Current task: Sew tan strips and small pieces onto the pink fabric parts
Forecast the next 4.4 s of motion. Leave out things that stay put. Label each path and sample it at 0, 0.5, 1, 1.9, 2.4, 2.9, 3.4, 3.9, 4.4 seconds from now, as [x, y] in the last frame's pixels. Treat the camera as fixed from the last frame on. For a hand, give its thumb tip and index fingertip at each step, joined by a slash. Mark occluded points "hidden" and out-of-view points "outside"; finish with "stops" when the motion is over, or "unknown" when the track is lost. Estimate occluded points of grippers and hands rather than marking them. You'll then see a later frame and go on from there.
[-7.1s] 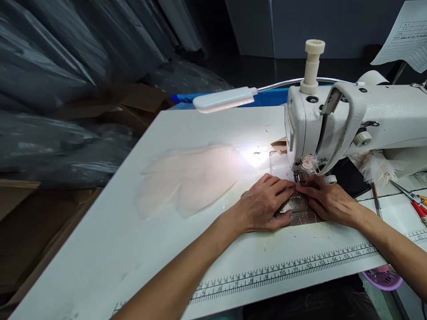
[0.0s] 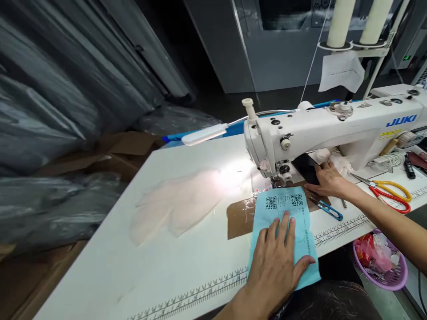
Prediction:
light blue paper ticket with QR codes: [283, 233] [284, 243] [295, 257] [295, 248] stops
black smartphone: [308, 168] [313, 173] [318, 230] [271, 238] stops
left hand: [309, 255]/[295, 219] [275, 254]/[283, 233] [297, 247]/[299, 230] [232, 216]/[261, 200] [230, 217]/[267, 207] [230, 216]/[266, 205] [229, 217]/[264, 201] [231, 217]/[267, 207] [231, 216]/[261, 201]
right hand: [308, 183]/[314, 171] [312, 190]/[322, 167] [314, 261]/[303, 213] [264, 218]/[251, 201] [281, 268]/[267, 251] [286, 267]/[275, 254] [270, 301]/[258, 275] [291, 271]/[276, 258] [277, 235]/[262, 220]

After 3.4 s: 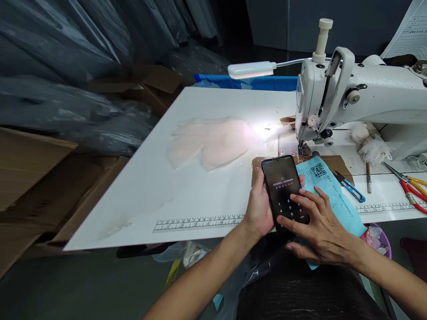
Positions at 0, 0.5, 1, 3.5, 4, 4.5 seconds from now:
light blue paper ticket with QR codes: [324, 210] [324, 210] [324, 210] hidden hidden [289, 204]
black smartphone: [285, 195] [286, 196] [286, 196] [324, 240] [324, 244] [312, 209]
right hand: [287, 243]/[280, 221] [310, 228]/[299, 213] [304, 194]/[293, 177] [338, 207]/[339, 232] [343, 216]/[338, 241] [337, 193]/[335, 212]

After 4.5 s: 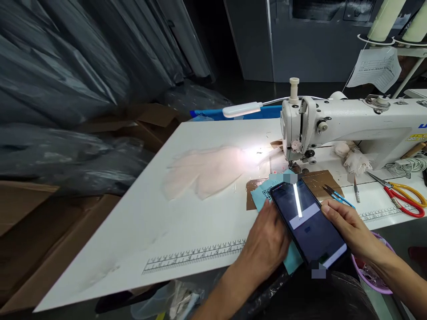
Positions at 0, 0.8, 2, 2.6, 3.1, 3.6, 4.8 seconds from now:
light blue paper ticket with QR codes: [284, 222] [296, 243] [296, 243] [296, 243] [296, 243] [296, 243] [262, 208]
black smartphone: [308, 225] [286, 206] [285, 206] [286, 207] [286, 207] [285, 206] [282, 213]
left hand: [291, 220]/[297, 211] [278, 199]/[280, 196] [277, 200]/[280, 198] [273, 200]/[279, 194] [273, 201]/[280, 195] [273, 202]/[279, 196] [296, 241]/[303, 236]
right hand: [322, 205]/[326, 223] [319, 206]/[303, 198] [311, 235]/[291, 234] [316, 212]/[297, 208] [312, 199]/[292, 192] [302, 200]/[283, 189] [281, 184]/[297, 201]

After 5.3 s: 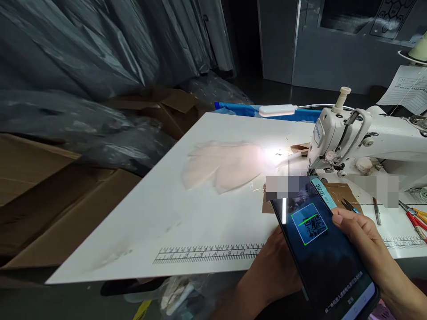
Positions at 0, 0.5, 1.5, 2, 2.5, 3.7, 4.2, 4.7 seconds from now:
light blue paper ticket with QR codes: [323, 193] [331, 197] [327, 260] [327, 260] [327, 260] hidden hidden [319, 232]
black smartphone: [324, 253] [333, 257] [313, 217] [313, 217] [313, 217] [339, 166] [345, 175] [345, 175]
brown pencil: [376, 211] [376, 211] [376, 211] [376, 211] [376, 211] [376, 211] [375, 202] [403, 215]
left hand: [322, 252]/[326, 262] [321, 250]/[323, 253] [307, 215]/[302, 204] [306, 215]/[303, 203] [307, 215]/[305, 206] unknown
right hand: [330, 212]/[337, 240] [344, 222]/[341, 250] [348, 225]/[332, 218] [349, 232]/[331, 225] [334, 253]/[316, 248] [330, 179]/[345, 166] [368, 200]/[372, 203] [411, 219]/[409, 224]

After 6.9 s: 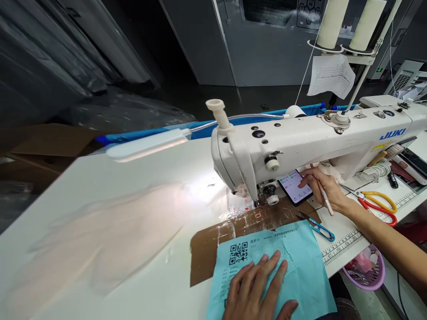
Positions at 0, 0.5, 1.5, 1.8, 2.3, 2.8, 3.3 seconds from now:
light blue paper ticket with QR codes: [270, 276] [270, 287] [276, 292] [270, 290] stops
brown pencil: [323, 192] [327, 205] [288, 219] [302, 223] [299, 229] [302, 219] [302, 220]
left hand: [289, 294]/[286, 263] [291, 296]/[289, 265] [309, 289]/[288, 266] [304, 291]/[283, 266] [299, 297]/[281, 267] [301, 288]/[281, 266] [301, 290]/[282, 266]
right hand: [308, 177]/[296, 176] [311, 191]/[300, 186] [269, 231]/[267, 247] [274, 240]/[274, 255] [269, 243]/[274, 259] [275, 232]/[278, 248] [275, 234]/[280, 250]

